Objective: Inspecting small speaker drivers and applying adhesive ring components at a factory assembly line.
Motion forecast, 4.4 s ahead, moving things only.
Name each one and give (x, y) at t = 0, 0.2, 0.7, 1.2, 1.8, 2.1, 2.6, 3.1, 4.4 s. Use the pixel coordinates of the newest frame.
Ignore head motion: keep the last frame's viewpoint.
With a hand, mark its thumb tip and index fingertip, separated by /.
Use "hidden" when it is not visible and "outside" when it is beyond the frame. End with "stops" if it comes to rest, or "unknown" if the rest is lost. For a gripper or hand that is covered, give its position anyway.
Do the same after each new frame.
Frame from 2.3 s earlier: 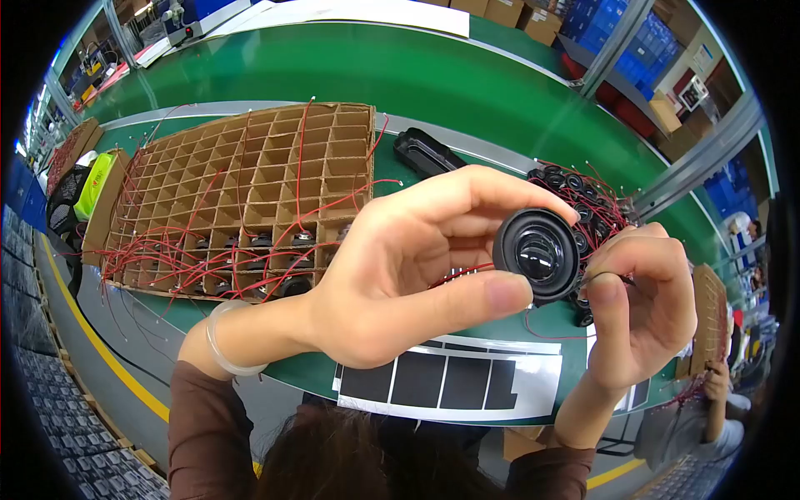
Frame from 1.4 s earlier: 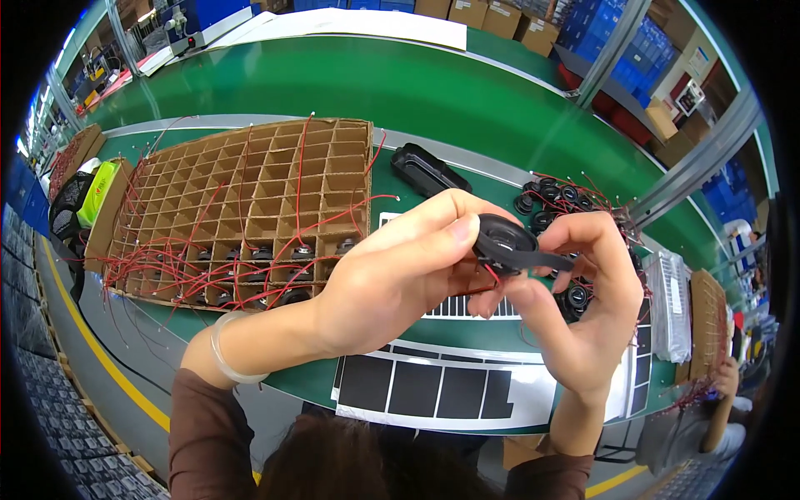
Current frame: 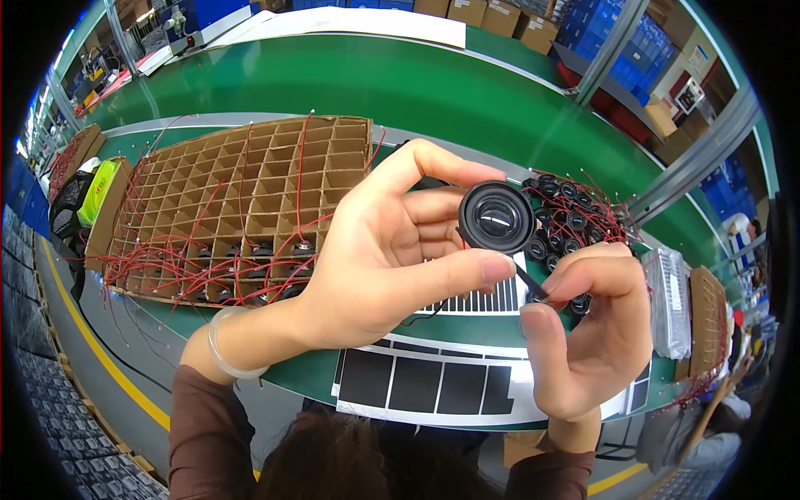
small black speaker driver with red wires: (496, 219) (497, 219) (509, 245) (500, 224) (518, 275) (517, 268) (480, 211) (498, 235) (518, 282)
thin black adhesive foam strip: (530, 281) (531, 279) (538, 289) (530, 297) (556, 306) (557, 292) hidden hidden hidden
left hand: (488, 264)/(494, 159) (490, 267)/(497, 154) (497, 296)/(507, 170) (492, 277)/(487, 148) (504, 334)/(515, 196) (494, 319)/(520, 189) (471, 245)/(461, 147) (473, 294)/(483, 169) (494, 332)/(511, 217)
right hand: (528, 313)/(564, 285) (553, 309)/(608, 263) (553, 297)/(573, 278) (539, 328)/(564, 307) (555, 319)/(580, 297) (553, 311)/(578, 290) (523, 294)/(521, 235) (546, 280)/(549, 214) (496, 378)/(532, 236)

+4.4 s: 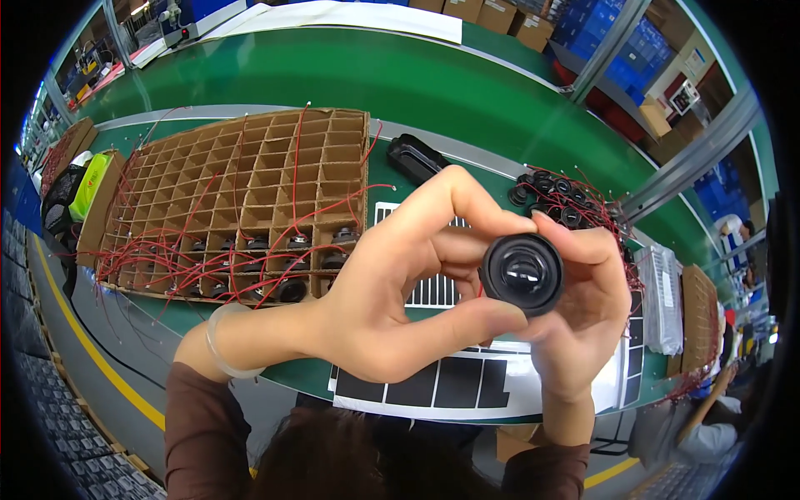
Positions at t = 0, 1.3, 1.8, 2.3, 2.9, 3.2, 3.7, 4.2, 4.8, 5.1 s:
small black speaker driver with red wires: (522, 274) (531, 298) (524, 310) (528, 282) (530, 285) (524, 272) (540, 286) (510, 320) (535, 285) (539, 289)
left hand: (498, 323)/(516, 210) (503, 362)/(528, 249) (484, 306)/(513, 259) (492, 279)/(521, 240) (494, 243)/(504, 220) (499, 241)/(506, 222) (511, 295)/(505, 232) (493, 306)/(503, 241) (508, 297)/(519, 225) (512, 281)/(514, 222)
right hand: (502, 368)/(535, 229) (529, 360)/(563, 265) (544, 336)/(547, 276) (463, 334)/(554, 244) (517, 324)/(548, 239) (490, 331)/(541, 229) (503, 354)/(555, 249) (483, 343)/(532, 270) (511, 360)/(545, 253) (514, 363)/(549, 249)

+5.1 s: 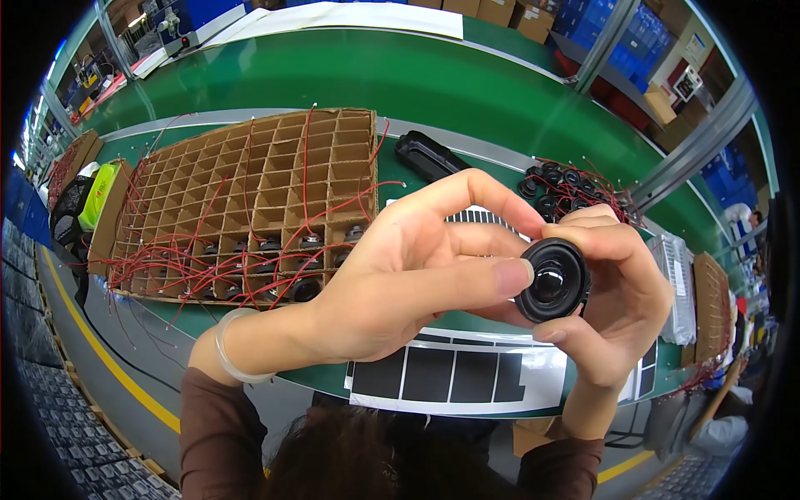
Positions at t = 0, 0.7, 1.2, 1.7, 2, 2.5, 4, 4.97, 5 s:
small black speaker driver with red wires: (551, 280) (545, 291) (518, 309) (545, 267) (528, 292) (508, 301) (507, 381) (531, 269) (532, 267)
small black adhesive pad: hidden hidden hidden hidden hidden hidden (534, 375) (558, 279) (558, 277)
left hand: (524, 272)/(524, 213) (513, 261)/(519, 227) (518, 249)/(507, 236) (480, 304)/(539, 208) (496, 327)/(545, 255) (498, 335)/(518, 283) (500, 388)/(510, 378) (519, 258)/(547, 244) (517, 259)/(546, 244)
right hand: (529, 355)/(560, 239) (512, 361)/(552, 246) (495, 365)/(530, 269) (545, 322)/(588, 205) (524, 346)/(560, 214) (563, 317)/(570, 305) (539, 381)/(543, 377) (567, 283)/(573, 267) (566, 281)/(571, 265)

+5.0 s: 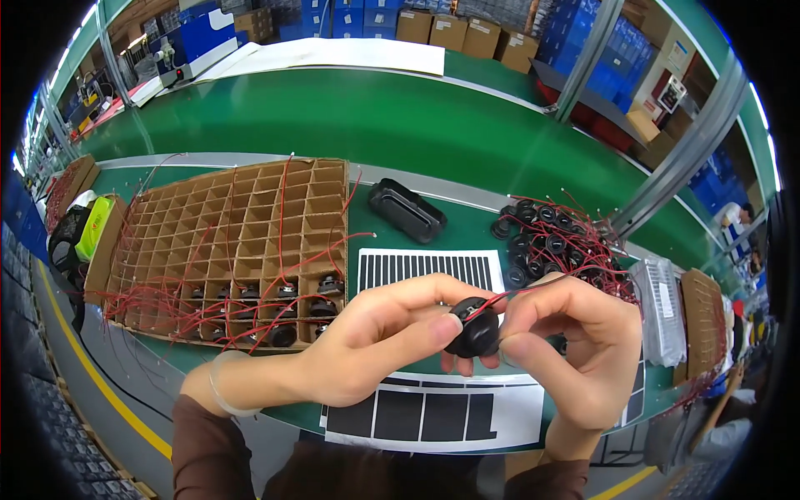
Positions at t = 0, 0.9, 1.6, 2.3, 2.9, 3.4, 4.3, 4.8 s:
small black speaker driver with red wires: (474, 327) (479, 329) (480, 333) (477, 329) (480, 325) (460, 300) (111, 180) (138, 221)
left hand: (453, 324)/(494, 302) (453, 323)/(478, 300) (461, 329)/(485, 309) (455, 326)/(487, 304) (463, 317)/(499, 307) (441, 284)/(476, 285) (118, 175)/(108, 173) (147, 221)/(137, 217)
right hand: (509, 339)/(514, 325) (518, 348)/(525, 329) (517, 347)/(524, 328) (510, 340)/(521, 326) (519, 335)/(533, 316) (514, 311)/(481, 272) (493, 278)/(478, 258) (464, 290)/(457, 279)

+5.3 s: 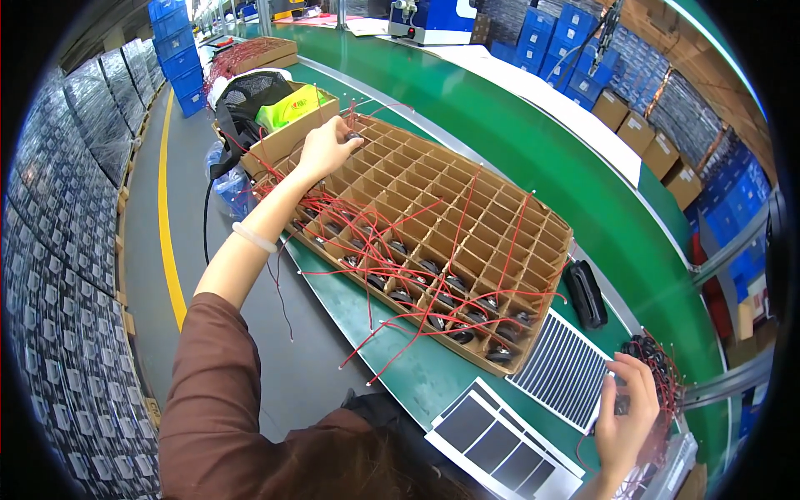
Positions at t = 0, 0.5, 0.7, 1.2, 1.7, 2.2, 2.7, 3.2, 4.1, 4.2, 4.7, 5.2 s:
small black speaker driver with red wires: hidden hidden hidden (597, 423) (597, 423) (597, 423) (579, 425) (569, 429) (551, 428) (552, 426) (563, 415) (568, 405)
thin black adhesive foam strip: hidden hidden hidden hidden hidden hidden hidden hidden (590, 397) (590, 397) (590, 394) (616, 396)
left hand: (360, 140)/(344, 132) (353, 144)/(339, 146) (354, 147)/(337, 143) (428, 161)/(420, 138) (521, 451)/(529, 439) (541, 435)/(547, 436) (561, 426)/(560, 433) (557, 431)/(564, 428) (537, 439)/(554, 419) (537, 439)/(554, 417) (552, 428)/(564, 408) (560, 415)/(569, 402)
right hand: (613, 381)/(617, 370) (618, 381)/(619, 372) (618, 379)/(619, 370) (695, 377)/(696, 369) (608, 442)/(611, 439) (582, 442)/(586, 449) (589, 437)/(590, 442) (543, 472)/(550, 474) (613, 366)/(612, 364) (613, 366)/(613, 364) (611, 365)/(612, 363) (630, 400)/(629, 400)

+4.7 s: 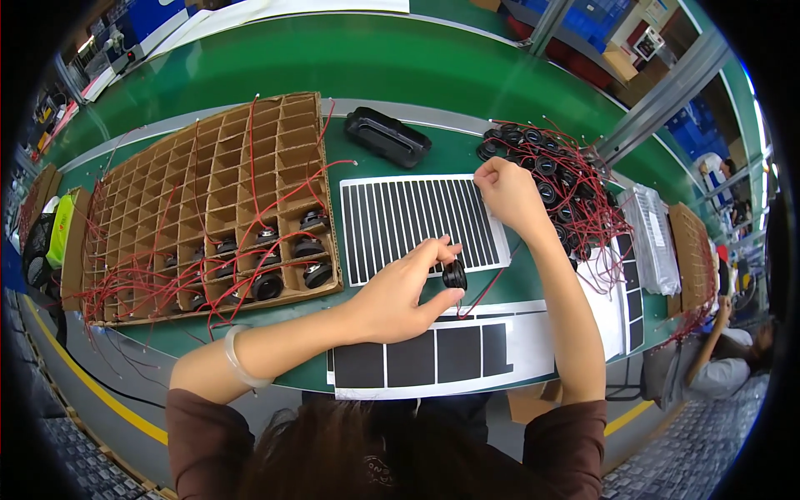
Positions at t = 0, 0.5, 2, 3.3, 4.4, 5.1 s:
small black speaker driver with red wires: (454, 274) (449, 260) (503, 217) (487, 192) (503, 210) (490, 199)
thin black adhesive foam strip: (486, 220) (509, 207) (564, 265) (538, 227) (571, 232) (556, 232)
left hand: (455, 293)/(451, 264) (452, 276)/(451, 254) (490, 244)/(504, 180) (468, 182)/(475, 174) (485, 226)/(490, 184) (460, 235)/(469, 161)
right hand: (484, 178)/(485, 175) (530, 201)/(530, 200) (559, 224)/(550, 223) (553, 228)/(561, 209) (536, 262)/(555, 229) (526, 248)/(539, 216)

